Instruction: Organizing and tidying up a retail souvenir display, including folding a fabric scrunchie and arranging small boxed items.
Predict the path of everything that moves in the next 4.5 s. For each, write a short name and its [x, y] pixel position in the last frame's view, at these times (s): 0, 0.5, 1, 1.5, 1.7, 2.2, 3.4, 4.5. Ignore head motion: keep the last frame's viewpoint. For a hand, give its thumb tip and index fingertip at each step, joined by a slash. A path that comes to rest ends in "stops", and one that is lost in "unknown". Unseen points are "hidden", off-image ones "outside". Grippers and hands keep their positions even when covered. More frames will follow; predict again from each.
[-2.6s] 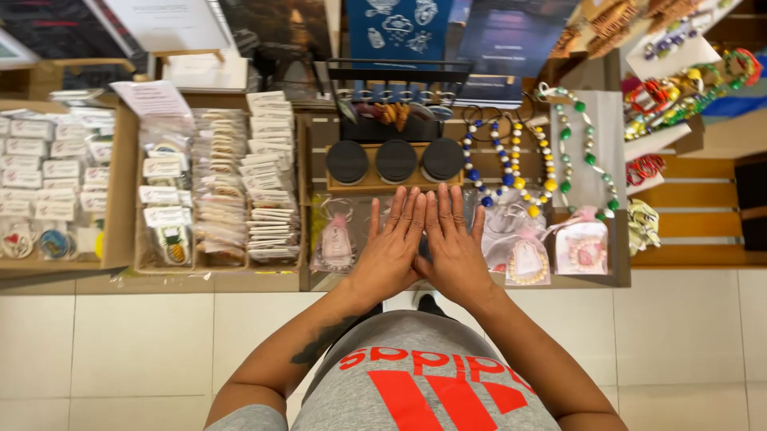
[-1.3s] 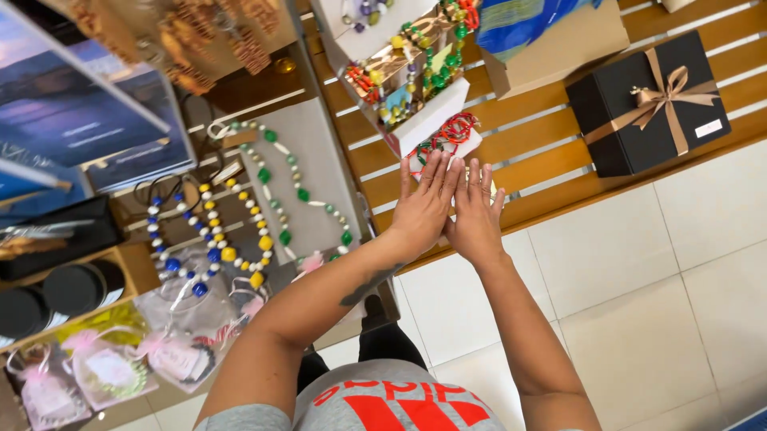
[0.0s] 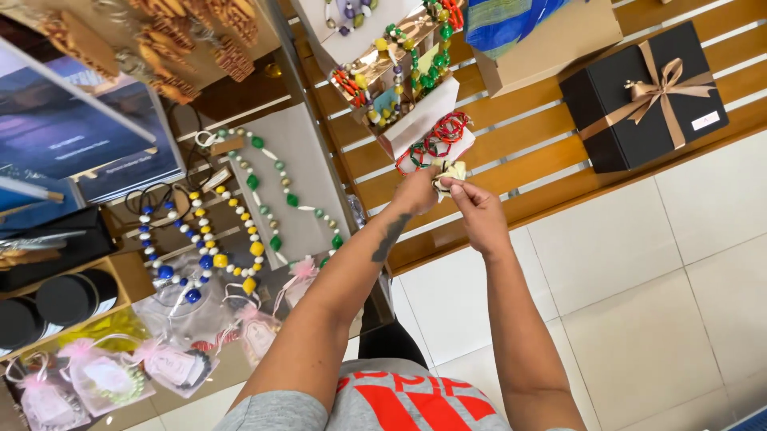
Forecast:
pale yellow patterned cloth: [451, 178] [439, 160] [228, 247] [174, 248] [156, 251] [124, 242] [113, 246] [122, 258]
left hand: [435, 190]/[441, 173] [379, 208]/[377, 170] outside outside outside outside outside outside
right hand: [453, 187]/[443, 181] [452, 218]/[416, 178] [62, 390]/[52, 357] outside outside outside outside outside

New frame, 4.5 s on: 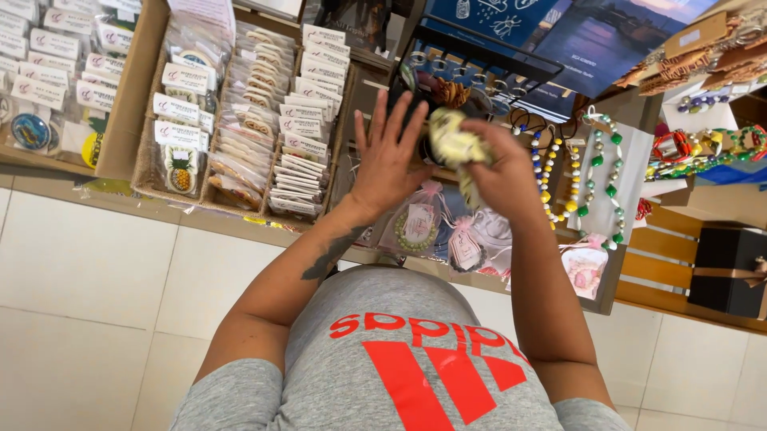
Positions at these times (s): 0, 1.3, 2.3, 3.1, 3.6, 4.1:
pale yellow patterned cloth: [457, 141] [467, 153] [447, 127] [403, 120] [397, 125] [448, 130]
left hand: [432, 173]/[422, 104] [452, 172]/[467, 139] [411, 140]/[412, 118] [414, 154]/[376, 83] stops
right hand: [464, 164]/[464, 127] [460, 171]/[466, 125] [456, 122]/[462, 94] [416, 148]/[399, 108] [409, 153]/[386, 130] [468, 155]/[443, 136]

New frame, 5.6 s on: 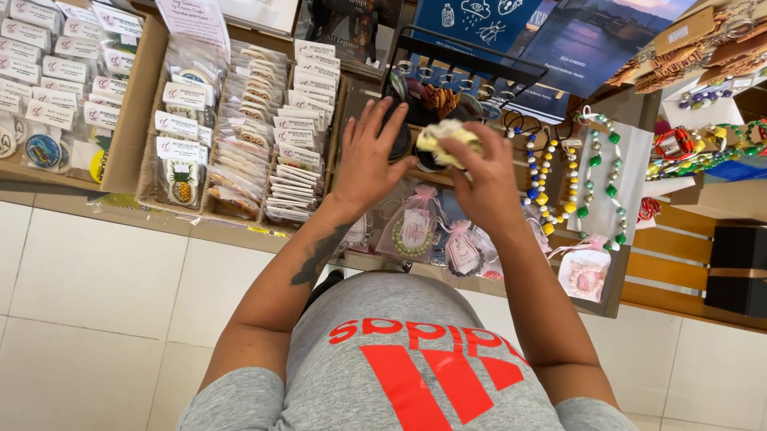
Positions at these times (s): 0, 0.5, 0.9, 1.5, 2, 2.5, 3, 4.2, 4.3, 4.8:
pale yellow patterned cloth: [446, 142] [416, 130] [393, 131] [405, 137] [433, 117] [478, 136] [453, 136] [361, 106] [388, 114] [477, 108]
left hand: [416, 163]/[402, 104] [402, 167]/[369, 99] [399, 166]/[360, 96] [401, 166]/[361, 95] [401, 168]/[363, 97] [432, 172]/[424, 122] [419, 179]/[417, 145] [305, 167]/[298, 129] [320, 162]/[316, 125] [403, 100]/[406, 63]
right hand: [453, 169]/[442, 144] [425, 158]/[415, 133] [413, 159]/[392, 137] [420, 164]/[402, 140] [436, 141]/[433, 114] [480, 161]/[479, 134] [455, 161]/[457, 131] [368, 132]/[367, 93] [396, 139]/[396, 101] [475, 134]/[488, 100]

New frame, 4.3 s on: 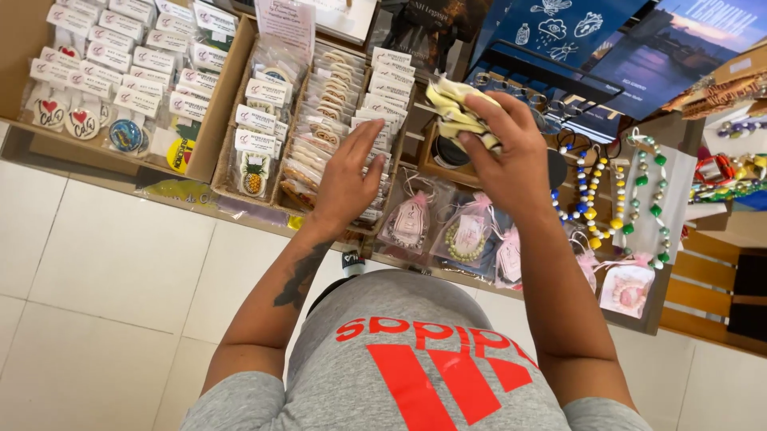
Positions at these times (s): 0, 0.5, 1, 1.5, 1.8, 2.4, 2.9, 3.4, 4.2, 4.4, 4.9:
pale yellow patterned cloth: [459, 111] [545, 111] [573, 100] [499, 74] [597, 110] [486, 69] [542, 140] [500, 138] [515, 140] [532, 147] [497, 137]
left hand: [380, 156]/[381, 120] [466, 100]/[474, 64] [474, 47]/[484, 31] [464, 40]/[474, 26] [467, 36]/[475, 23] [459, 42]/[473, 24] [457, 68]/[447, 29] [460, 170]/[464, 118] [463, 170]/[460, 120] [464, 170]/[461, 120] [478, 176]/[470, 127]
right hand: [462, 137]/[470, 99] [540, 136]/[558, 104] [564, 121]/[588, 93] [496, 105]/[511, 73] [584, 131]/[611, 111] [480, 96]/[499, 65] [541, 164]/[554, 137] [500, 169]/[508, 137] [515, 167]/[523, 138] [522, 174]/[536, 149] [502, 166]/[507, 134]

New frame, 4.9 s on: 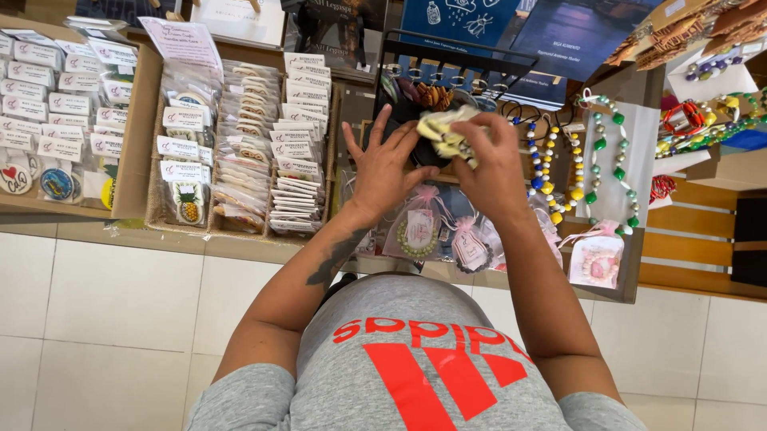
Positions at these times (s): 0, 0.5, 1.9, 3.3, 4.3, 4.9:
pale yellow patterned cloth: [447, 133] [493, 113] [466, 150] [454, 224] [517, 240] [534, 180]
left hand: [438, 173]/[421, 125] [436, 174]/[422, 127] [448, 176]/[437, 107] [425, 250]/[430, 239] [489, 288]/[503, 269] [488, 240]/[490, 211]
right hand: [457, 161]/[455, 129] [492, 136]/[505, 110] [469, 174]/[472, 149] [460, 247]/[464, 230] [529, 261]/[528, 243] [540, 203]/[543, 181]

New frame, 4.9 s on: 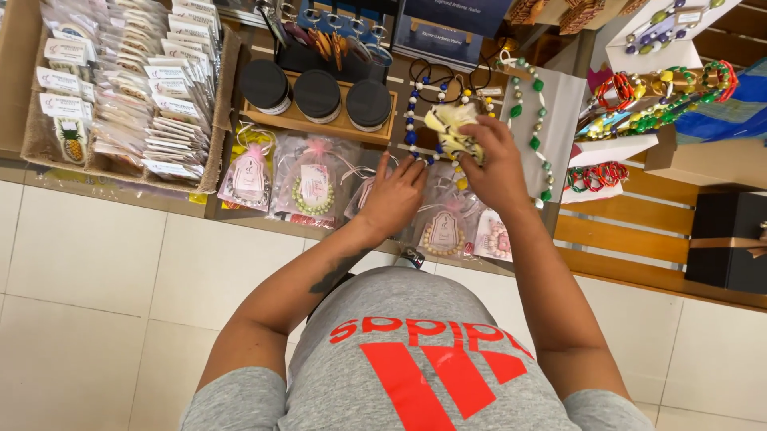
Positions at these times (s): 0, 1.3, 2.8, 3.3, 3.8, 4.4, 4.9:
pale yellow patterned cloth: [455, 131] [361, 157] [312, 158] [268, 163] [270, 167] [285, 154] [323, 108]
left hand: [420, 200]/[422, 169] [341, 198]/[320, 171] [315, 197]/[300, 172] [303, 202]/[280, 180] [307, 209]/[284, 184] [310, 195]/[287, 168] [328, 158]/[304, 119]
right hand: [463, 157]/[463, 132] [380, 187]/[370, 164] [343, 183]/[323, 163] [304, 184]/[280, 163] [302, 184]/[280, 168] [317, 179]/[297, 159] [354, 133]/[337, 108]

